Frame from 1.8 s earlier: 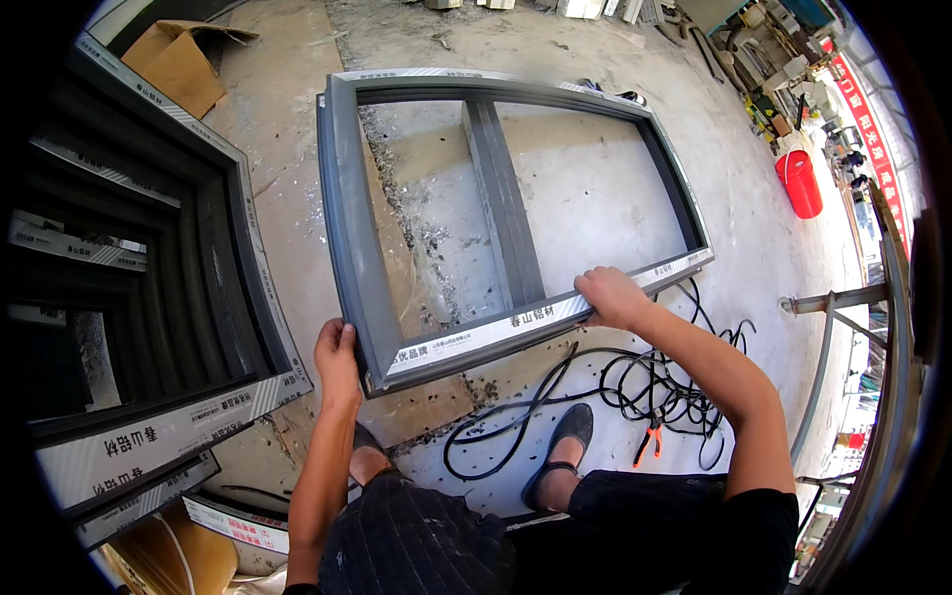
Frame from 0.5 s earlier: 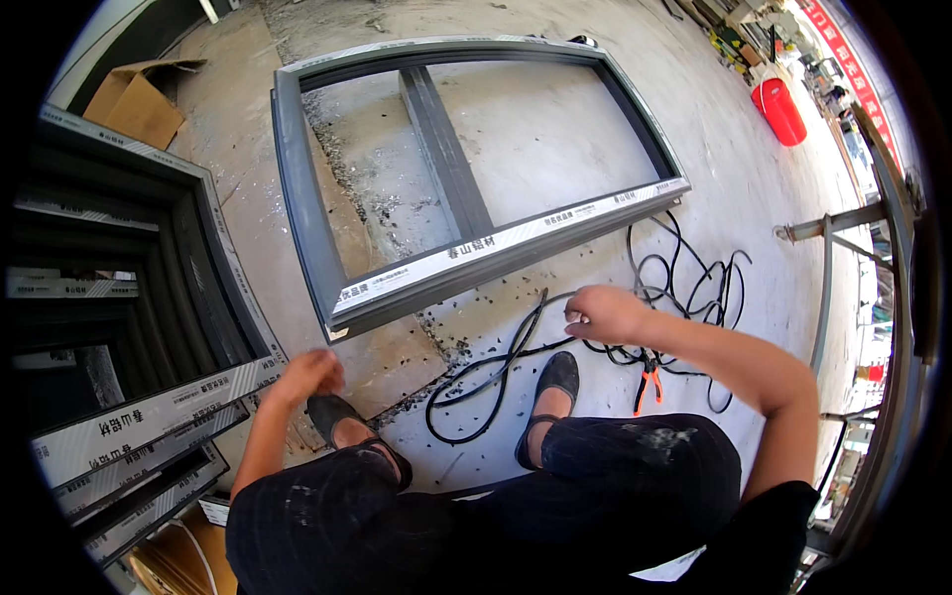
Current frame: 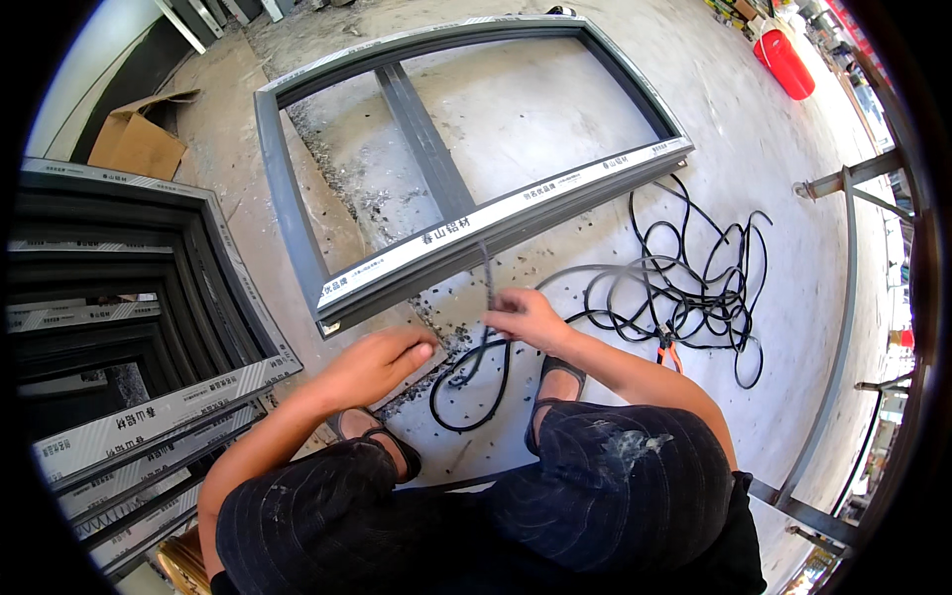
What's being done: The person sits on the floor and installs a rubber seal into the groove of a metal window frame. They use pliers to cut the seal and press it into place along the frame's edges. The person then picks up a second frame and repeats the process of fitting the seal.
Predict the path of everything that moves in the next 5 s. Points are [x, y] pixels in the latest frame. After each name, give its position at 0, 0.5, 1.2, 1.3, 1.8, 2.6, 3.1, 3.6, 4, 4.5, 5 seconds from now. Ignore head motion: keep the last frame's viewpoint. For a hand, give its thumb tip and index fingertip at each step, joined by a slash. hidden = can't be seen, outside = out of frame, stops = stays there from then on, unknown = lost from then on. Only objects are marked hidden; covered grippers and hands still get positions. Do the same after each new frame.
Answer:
long black rubber seal strip: [595, 305] [649, 302] [651, 301] [650, 298] [651, 300] [675, 297] [659, 289] [659, 289] [662, 294] [686, 304] [695, 311]
left hand: [428, 354]/[430, 350] [440, 388]/[450, 394] [410, 406]/[419, 406] [413, 390]/[419, 388] [429, 363]/[432, 363] [418, 361]/[421, 362] [416, 356]/[419, 359] [419, 354]/[421, 357] [431, 351]/[432, 354] [490, 323]/[508, 324] [378, 283]/[389, 299]
right hand: [484, 317]/[500, 321] [567, 247]/[566, 261] [495, 399]/[494, 397] [512, 379]/[512, 373] [506, 332]/[511, 317] [469, 396]/[463, 397] [569, 291]/[577, 280] [601, 288]/[603, 279] [624, 308]/[613, 301] [509, 372]/[491, 362] [640, 363]/[668, 343]

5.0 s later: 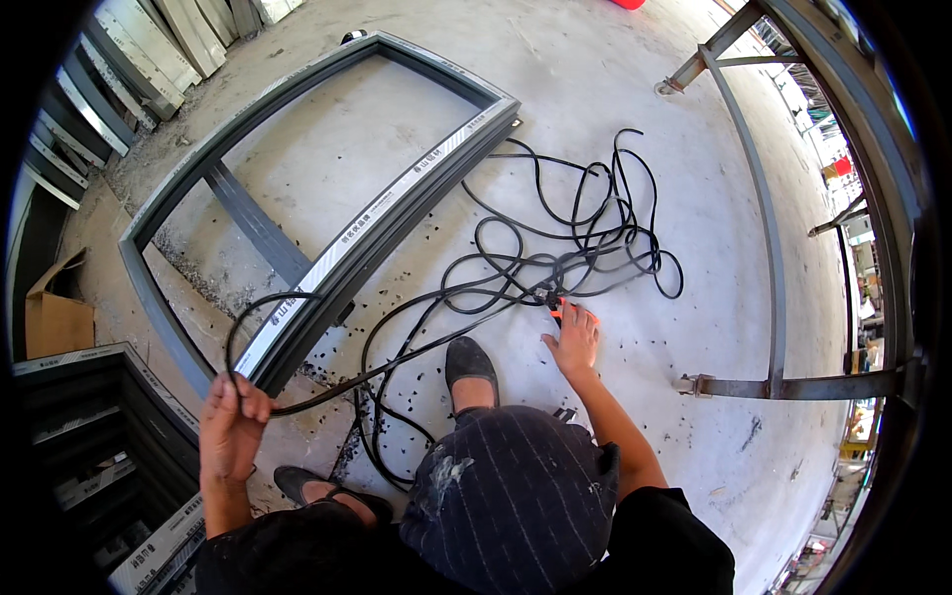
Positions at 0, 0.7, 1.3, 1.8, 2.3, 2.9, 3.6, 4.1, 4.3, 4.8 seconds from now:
long black rubber seal strip: [498, 290] [394, 348] [360, 328] [341, 337] [342, 339] [348, 333] [307, 372] [277, 404] [316, 397] [332, 392]
orange-handled pliers: [556, 308] [508, 224] [332, 381] [323, 395] [321, 393] [343, 380] [392, 312] stops
left hand: [226, 384]/[242, 392] [64, 390]/[74, 371] [296, 398]/[308, 404] [292, 398]/[295, 404] [293, 396]/[295, 401] [294, 397]/[296, 402] [255, 383]/[265, 369] [182, 399]/[185, 394] [222, 421]/[223, 422] [250, 421]/[242, 423]
right hand: [550, 333]/[569, 303] [507, 210]/[496, 208] [364, 401]/[348, 378] [355, 414]/[334, 391] [347, 409]/[333, 386] [370, 377]/[368, 366] [301, 447]/[303, 441] [305, 432]/[300, 423] [331, 453]/[326, 445] [348, 456]/[343, 447]

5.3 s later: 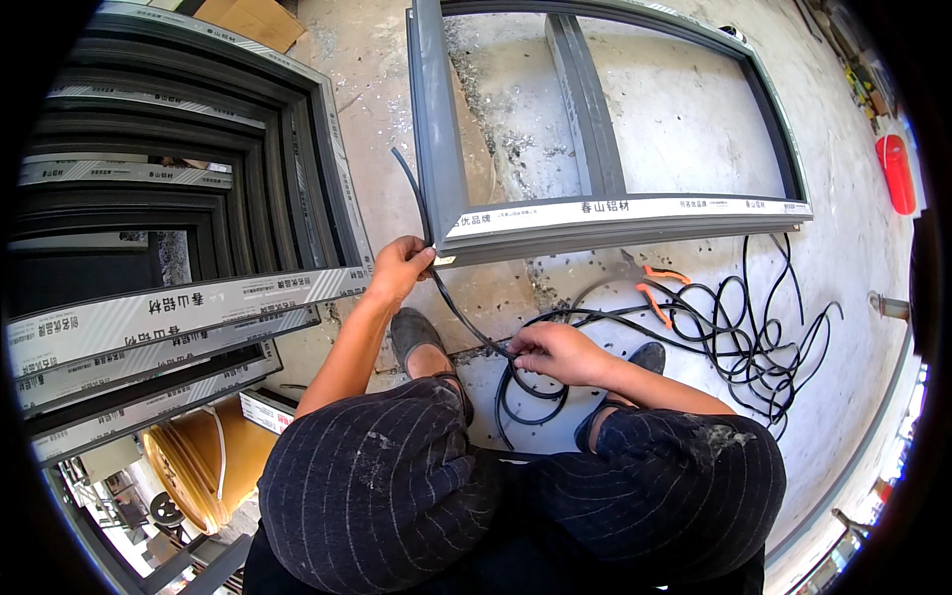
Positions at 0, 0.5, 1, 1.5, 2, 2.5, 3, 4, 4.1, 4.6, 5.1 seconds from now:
long black rubber seal strip: [588, 315] [592, 315] [595, 315] [600, 314] [603, 315] [607, 315] stops
left hand: [433, 250]/[432, 253] [432, 256]/[436, 260] [427, 231]/[435, 239] [426, 209]/[435, 219] [427, 199]/[434, 209] [420, 184]/[428, 191] [418, 174]/[425, 186] [416, 152]/[427, 173] [416, 152]/[426, 173] [412, 143]/[423, 160] [412, 135]/[427, 157]
right hand: [521, 365]/[518, 352] [524, 357]/[520, 346] [527, 354]/[524, 341] [528, 352]/[526, 340] [532, 348]/[531, 336] [535, 347]/[534, 335] [532, 348]/[531, 334] [538, 345]/[536, 331] stops

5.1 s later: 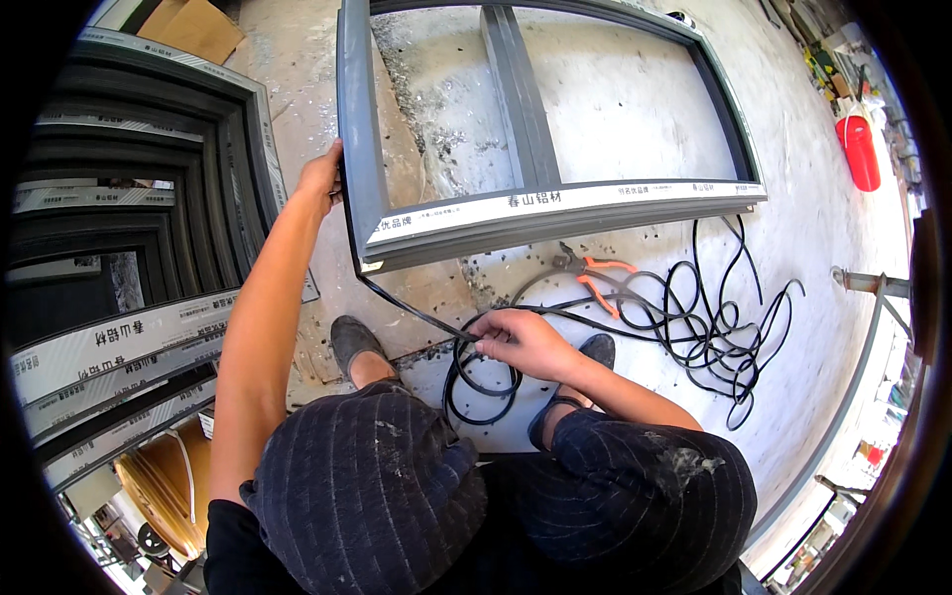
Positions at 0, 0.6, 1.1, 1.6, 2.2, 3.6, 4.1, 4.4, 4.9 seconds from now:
long black rubber seal strip: [553, 309] [556, 312] [546, 315] [539, 304] [524, 291] [531, 292] [529, 304] [555, 311] [652, 248]
left hand: [339, 140]/[355, 161] [347, 201]/[361, 215] [358, 247]/[363, 259] [363, 276]/[370, 272] [368, 265]/[374, 276] [387, 259]/[387, 266] [392, 259]/[392, 264] [400, 256]/[399, 261] [382, 267]/[385, 272]
right hand: [481, 347]/[480, 334] [478, 346]/[476, 332] [494, 345]/[490, 312] [510, 311]/[514, 298] [514, 266]/[505, 289] [514, 274]/[511, 293] [502, 293]/[497, 303] [543, 322]/[552, 299] [786, 232]/[796, 221]

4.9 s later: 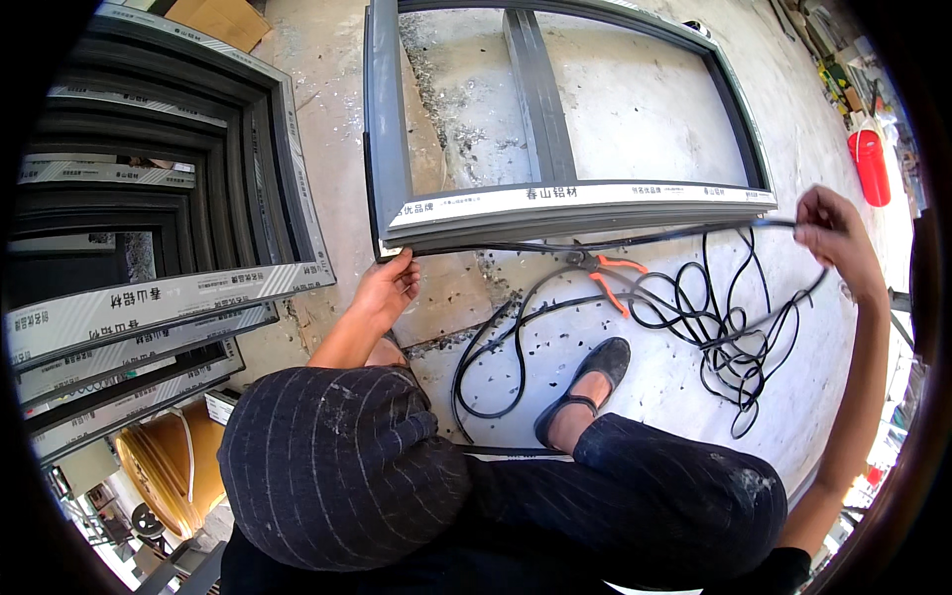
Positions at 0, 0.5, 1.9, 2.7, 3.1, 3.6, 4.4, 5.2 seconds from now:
long black rubber seal strip: [669, 245] [655, 238] [678, 262] [668, 309] [671, 278] [664, 280] stops
left hand: [406, 251]/[408, 257] [428, 250]/[431, 257] [405, 253]/[410, 256] [406, 245]/[413, 250] [412, 249]/[416, 255] [421, 246]/[419, 252] [465, 242]/[464, 245] [522, 236]/[520, 240]
right hand: [798, 237]/[809, 227] [754, 214]/[752, 230] [825, 255]/[813, 301] [814, 346]/[796, 362] [748, 215]/[747, 230] [746, 228]/[746, 242] [737, 228]/[729, 241] [721, 235]/[714, 245]

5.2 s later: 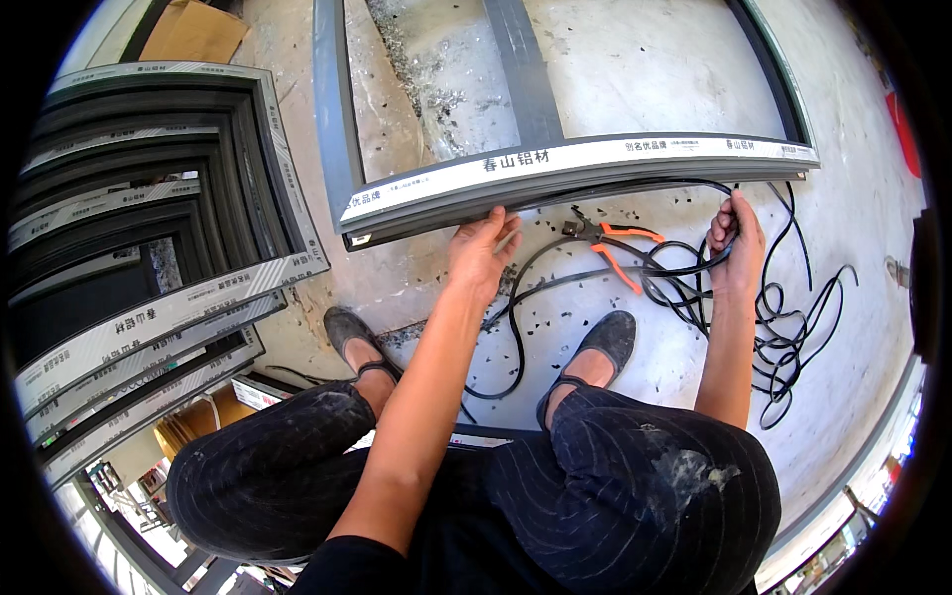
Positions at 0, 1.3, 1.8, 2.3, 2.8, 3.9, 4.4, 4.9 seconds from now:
long black rubber seal strip: [672, 260] [687, 273] [688, 273] [690, 276] [690, 276] [690, 277] [687, 276] [693, 250]
left hand: [498, 208]/[498, 212] [531, 198]/[534, 208] [554, 194]/[561, 210] [566, 193]/[568, 207] [575, 193]/[579, 200] [621, 191]/[624, 194] [542, 193]/[560, 208] [436, 213]/[451, 226]
right hand: [740, 195]/[731, 208] [730, 216]/[721, 228] [726, 217]/[716, 228] [726, 221]/[716, 231] [724, 222]/[714, 233] [715, 231]/[705, 242] [705, 225]/[701, 232] [736, 133]/[747, 116]

